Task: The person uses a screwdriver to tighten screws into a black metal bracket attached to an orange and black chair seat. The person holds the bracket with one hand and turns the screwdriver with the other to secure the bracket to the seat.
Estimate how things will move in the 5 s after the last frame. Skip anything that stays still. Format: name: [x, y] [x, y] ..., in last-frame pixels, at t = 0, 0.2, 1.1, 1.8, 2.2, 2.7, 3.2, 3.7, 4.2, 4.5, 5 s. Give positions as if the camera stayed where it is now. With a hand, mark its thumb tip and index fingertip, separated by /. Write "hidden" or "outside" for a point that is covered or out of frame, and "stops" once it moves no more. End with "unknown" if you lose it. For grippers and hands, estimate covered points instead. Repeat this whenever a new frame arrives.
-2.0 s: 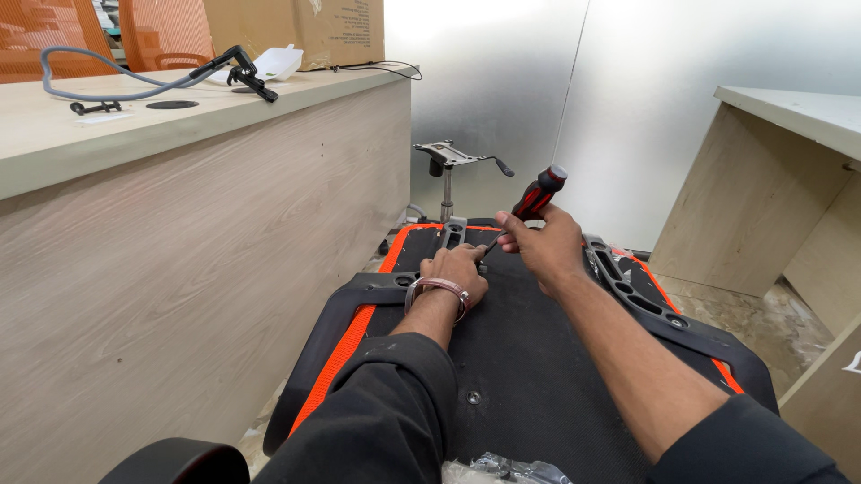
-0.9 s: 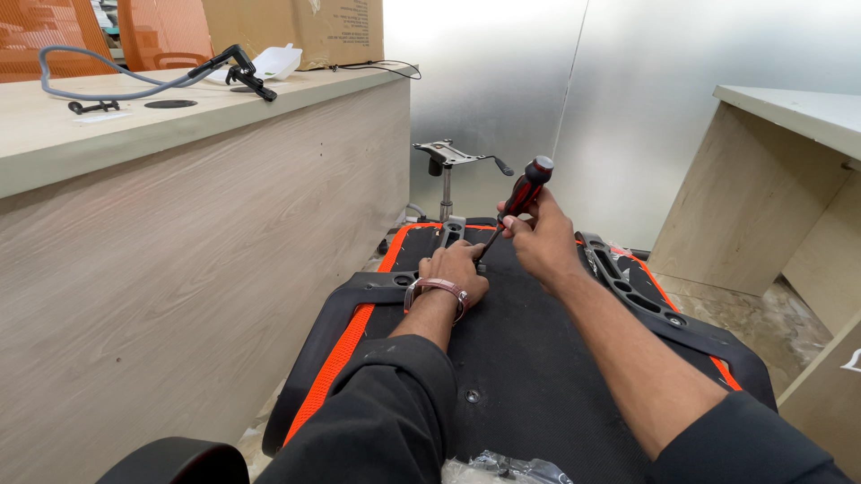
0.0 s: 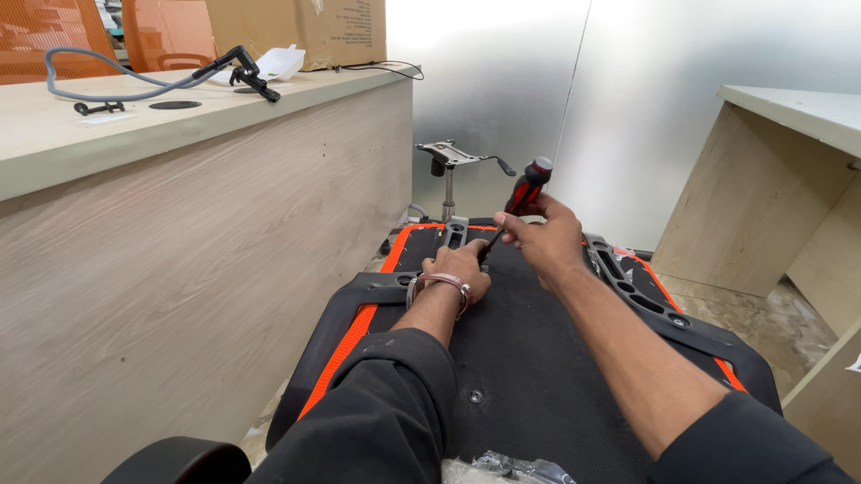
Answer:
right hand: [499, 218]/[511, 204] [511, 212]/[521, 188] [505, 207]/[520, 203] [509, 209]/[519, 181] [495, 214]/[511, 206] [503, 213]/[528, 207] [511, 211]/[525, 199] [509, 211]/[524, 203] [517, 207]/[528, 190] [513, 207]/[526, 188] [492, 213]/[517, 212]

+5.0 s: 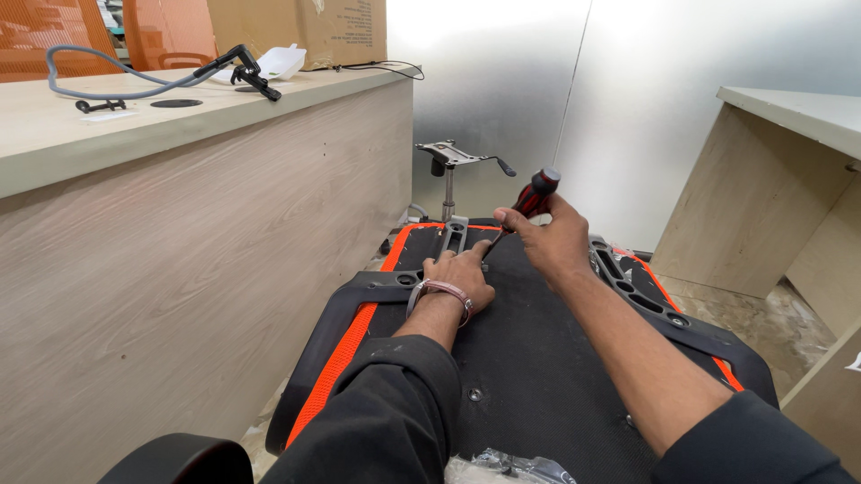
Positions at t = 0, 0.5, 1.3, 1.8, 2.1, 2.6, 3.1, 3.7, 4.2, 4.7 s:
right hand: [495, 214]/[520, 213] [512, 213]/[514, 189] [507, 209]/[525, 201] [513, 206]/[533, 194] [515, 205]/[528, 172] [511, 205]/[529, 190] [507, 211]/[535, 214] [518, 201]/[541, 190] [515, 202]/[542, 158] [512, 209]/[547, 164]

